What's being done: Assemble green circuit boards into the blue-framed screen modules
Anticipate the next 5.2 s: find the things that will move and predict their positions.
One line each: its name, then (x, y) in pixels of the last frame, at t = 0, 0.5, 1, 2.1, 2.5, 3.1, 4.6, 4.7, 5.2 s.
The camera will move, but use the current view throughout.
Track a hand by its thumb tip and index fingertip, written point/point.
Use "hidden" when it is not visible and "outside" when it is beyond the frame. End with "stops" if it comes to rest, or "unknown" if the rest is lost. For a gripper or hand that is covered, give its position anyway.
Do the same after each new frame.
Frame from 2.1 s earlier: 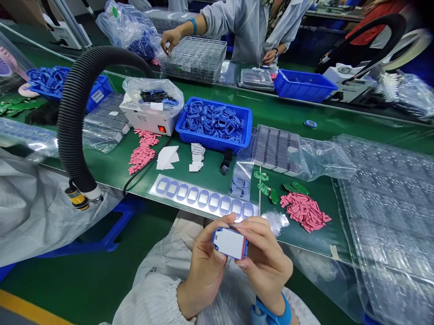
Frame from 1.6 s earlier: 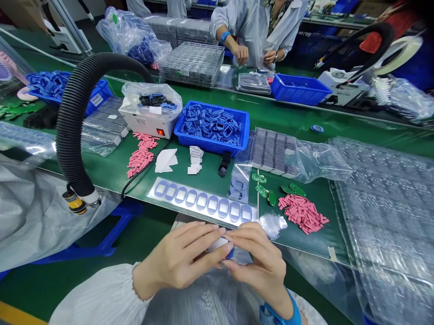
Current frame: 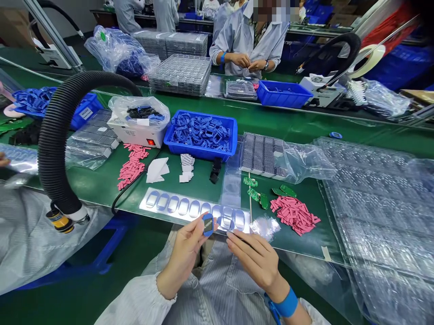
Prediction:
blue-framed screen module with white backing: (208, 225) (227, 215) (231, 210) (228, 220) (211, 232) (51, 289) (136, 249) (149, 243) (186, 235)
blue faceplate with clear window: (239, 220) hidden hidden (235, 213) (266, 225) (84, 239) (175, 239) (193, 231) (239, 244)
left hand: (204, 218)/(210, 212) (226, 218)/(228, 210) (232, 214)/(232, 206) (228, 225)/(231, 215) (208, 237)/(214, 228) (55, 282)/(51, 268) (125, 242)/(143, 233) (138, 237)/(156, 230) (172, 229)/(188, 223)
right hand: (236, 249)/(227, 245) (238, 235)/(234, 217) (240, 215)/(236, 203) (237, 216)/(236, 204) (265, 228)/(251, 213) (89, 232)/(81, 239) (186, 228)/(161, 238) (204, 224)/(175, 233) (250, 242)/(223, 231)

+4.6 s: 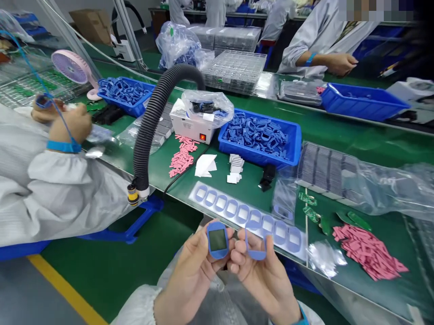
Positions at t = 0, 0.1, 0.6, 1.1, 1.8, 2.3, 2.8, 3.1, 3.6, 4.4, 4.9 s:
blue-framed screen module with white backing: (218, 240) (233, 238) (273, 241) (291, 247) (313, 258) (307, 253) (311, 273) (309, 271) (302, 264) (290, 259) (302, 257)
blue faceplate with clear window: (256, 242) (274, 239) (343, 272) (295, 249) hidden hidden hidden hidden hidden hidden hidden
left hand: (207, 229)/(220, 226) (221, 229)/(236, 227) (260, 232)/(271, 229) (292, 256)/(289, 237) (307, 292)/(316, 253) (297, 262)/(315, 250) (329, 294)/(333, 277) (307, 274)/(313, 266) (290, 259)/(307, 264) (289, 258)/(287, 261) (299, 264)/(304, 259)
right hand: (266, 233)/(231, 234) (286, 234)/(244, 233) (361, 275)/(313, 249) (295, 265)/(304, 238) (302, 266)/(323, 242) (296, 258)/(316, 242) (314, 274)/(309, 268) (312, 275)/(306, 269) (298, 265)/(311, 255) (302, 268)/(300, 262) (294, 263)/(308, 250)

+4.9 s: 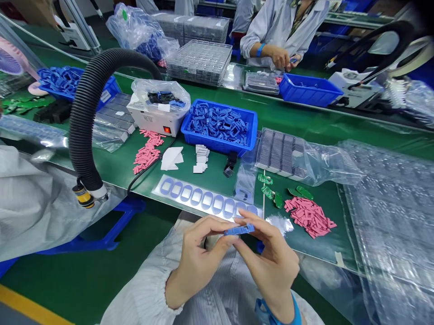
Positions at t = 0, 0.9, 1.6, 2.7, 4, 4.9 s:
blue-framed screen module with white backing: (239, 230) (230, 233) (239, 234) (229, 247) (233, 233) (233, 236)
green circuit board: hidden hidden hidden hidden (261, 232) (239, 234)
left hand: (234, 237)/(237, 231) (222, 244)/(229, 231) (232, 253)/(214, 200) (225, 235)/(234, 235) (229, 237)/(229, 215) (234, 247)/(232, 221)
right hand: (236, 237)/(244, 224) (235, 241)/(240, 222) (245, 228)/(240, 220) (288, 205)/(275, 193) (263, 243)/(260, 219) (247, 247)/(245, 229)

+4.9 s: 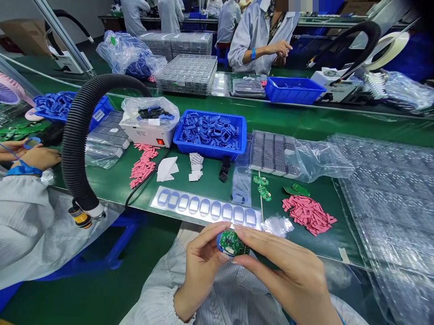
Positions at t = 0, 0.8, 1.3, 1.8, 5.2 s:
blue-framed screen module with white backing: (227, 244) (225, 234) (233, 247) (230, 239) hidden
green circuit board: (233, 242) (226, 237) (233, 251) (231, 244) hidden
left hand: (229, 255)/(226, 229) (230, 244)/(225, 228) (231, 256)/(235, 239) (224, 241)/(231, 230) unknown
right hand: (241, 255)/(237, 236) (242, 250)/(232, 235) (241, 251)/(236, 242) (238, 246)/(230, 240) (285, 115)/(290, 112)

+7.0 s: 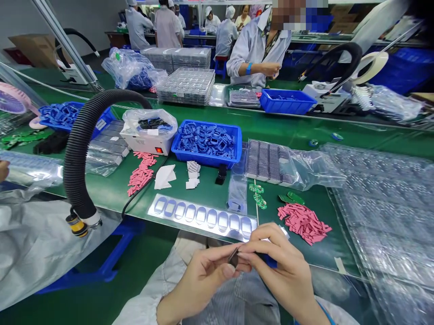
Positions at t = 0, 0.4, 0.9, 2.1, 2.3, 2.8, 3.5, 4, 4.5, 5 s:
dark glass LCD panel: (233, 257) (240, 259) (245, 258) (236, 240) (237, 243) (245, 254) (252, 269) (253, 263) (257, 266) (243, 240)
clear protective film: hidden hidden (249, 276) (273, 232) hidden hidden hidden hidden hidden hidden
left hand: (237, 266)/(247, 240) (243, 267)/(252, 239) (251, 272)/(254, 240) (239, 240)/(239, 234) (239, 242)/(239, 236) (254, 263)/(246, 250) (251, 270)/(264, 258) (254, 271)/(265, 251) (259, 279)/(265, 255) (245, 247)/(247, 234)
right hand: (245, 248)/(240, 252) (253, 249)/(248, 253) (254, 248)/(252, 254) (280, 239)/(280, 238) (275, 236)/(274, 226) (250, 261)/(245, 243) (266, 269)/(267, 269) (266, 253)/(263, 259) (264, 253)/(263, 260) (281, 235)/(281, 240)

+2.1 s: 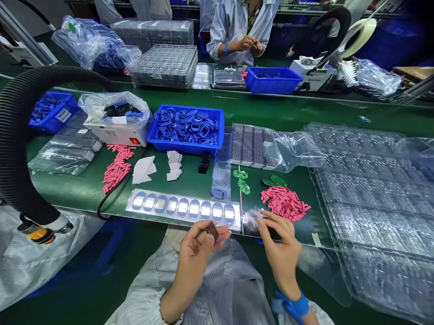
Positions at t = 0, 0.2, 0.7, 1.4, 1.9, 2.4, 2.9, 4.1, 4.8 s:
dark glass LCD panel: (212, 232) (213, 235) (221, 246) (223, 262) (226, 256) (230, 258) (218, 231) hidden (261, 203)
left hand: (214, 233)/(216, 225) (213, 235)/(216, 228) (228, 255)/(223, 241) (221, 265)/(237, 249) (225, 265)/(238, 242) (231, 271)/(239, 245) (220, 239)/(223, 225) (202, 146)/(203, 139) (226, 181)/(228, 180)
right hand: (259, 224)/(259, 224) (256, 221)/(255, 212) (227, 252)/(218, 236) (238, 261)/(238, 261) (240, 244)/(235, 251) (239, 243)/(236, 252) (260, 221)/(261, 225) (249, 207)/(246, 200) (265, 207)/(256, 198)

